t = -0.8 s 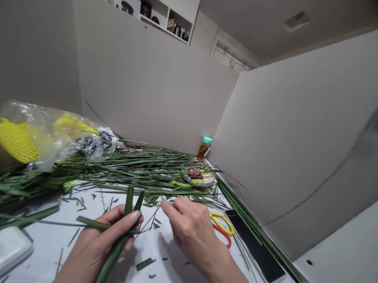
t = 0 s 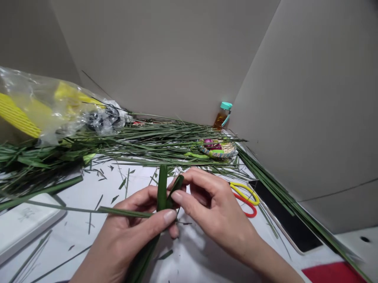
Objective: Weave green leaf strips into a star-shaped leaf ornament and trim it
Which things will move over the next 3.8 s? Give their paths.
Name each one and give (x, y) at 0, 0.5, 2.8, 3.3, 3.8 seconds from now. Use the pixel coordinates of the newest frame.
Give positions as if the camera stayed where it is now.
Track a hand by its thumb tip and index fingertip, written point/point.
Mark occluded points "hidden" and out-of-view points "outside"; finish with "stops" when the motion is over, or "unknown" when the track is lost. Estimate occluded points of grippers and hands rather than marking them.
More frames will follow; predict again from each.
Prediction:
woven green leaf ornament: (162, 214) (176, 210) (146, 205) (144, 205) (144, 207)
left hand: (178, 207)/(173, 201) (174, 206)/(170, 192) unknown
right hand: (175, 192)/(176, 202) (176, 186)/(189, 196) (186, 195)/(174, 198) (185, 210)/(166, 205) (183, 204)/(167, 193)

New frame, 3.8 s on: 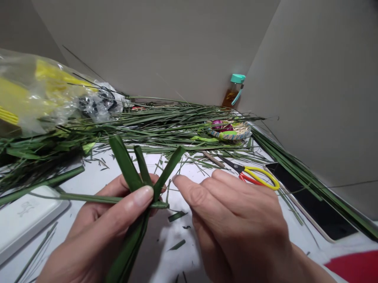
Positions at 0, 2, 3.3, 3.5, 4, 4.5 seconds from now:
woven green leaf ornament: (146, 200) (145, 198) (146, 207) (151, 206) (152, 207) (147, 206)
left hand: (131, 197)/(130, 177) (153, 184)/(141, 167) (152, 198)/(153, 180) (160, 184)/(160, 164) (157, 197)/(149, 172) unknown
right hand: (195, 197)/(173, 184) (194, 203)/(173, 210) (198, 193)/(164, 201) (196, 195)/(164, 200) (182, 207)/(176, 186) unknown

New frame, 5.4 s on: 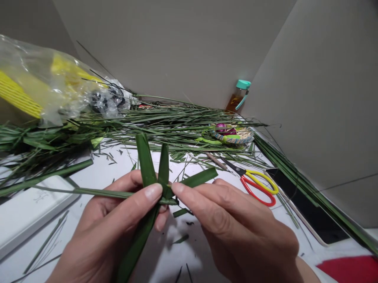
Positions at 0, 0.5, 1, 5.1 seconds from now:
woven green leaf ornament: (154, 197) (156, 194) (156, 195) (162, 194)
left hand: (152, 185)/(147, 175) (167, 184)/(158, 180) (158, 192)/(154, 187) (171, 182)/(165, 171)
right hand: (198, 213)/(170, 188) (198, 209)/(170, 185) (198, 209)/(172, 184) (200, 192)/(184, 188)

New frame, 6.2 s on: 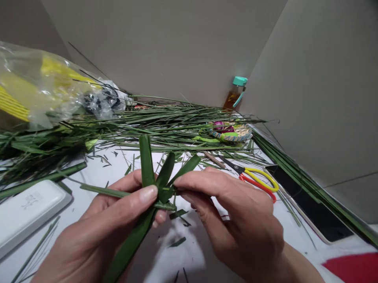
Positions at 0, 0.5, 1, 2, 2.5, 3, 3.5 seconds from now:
woven green leaf ornament: (152, 200) (153, 201) (156, 203) (153, 196) (154, 195) stops
right hand: (191, 193)/(168, 190) (191, 195)/(173, 192) (191, 196)/(177, 187) (194, 198)/(172, 189) (194, 195)/(169, 191) (195, 197)/(169, 190) (191, 205)/(169, 189)

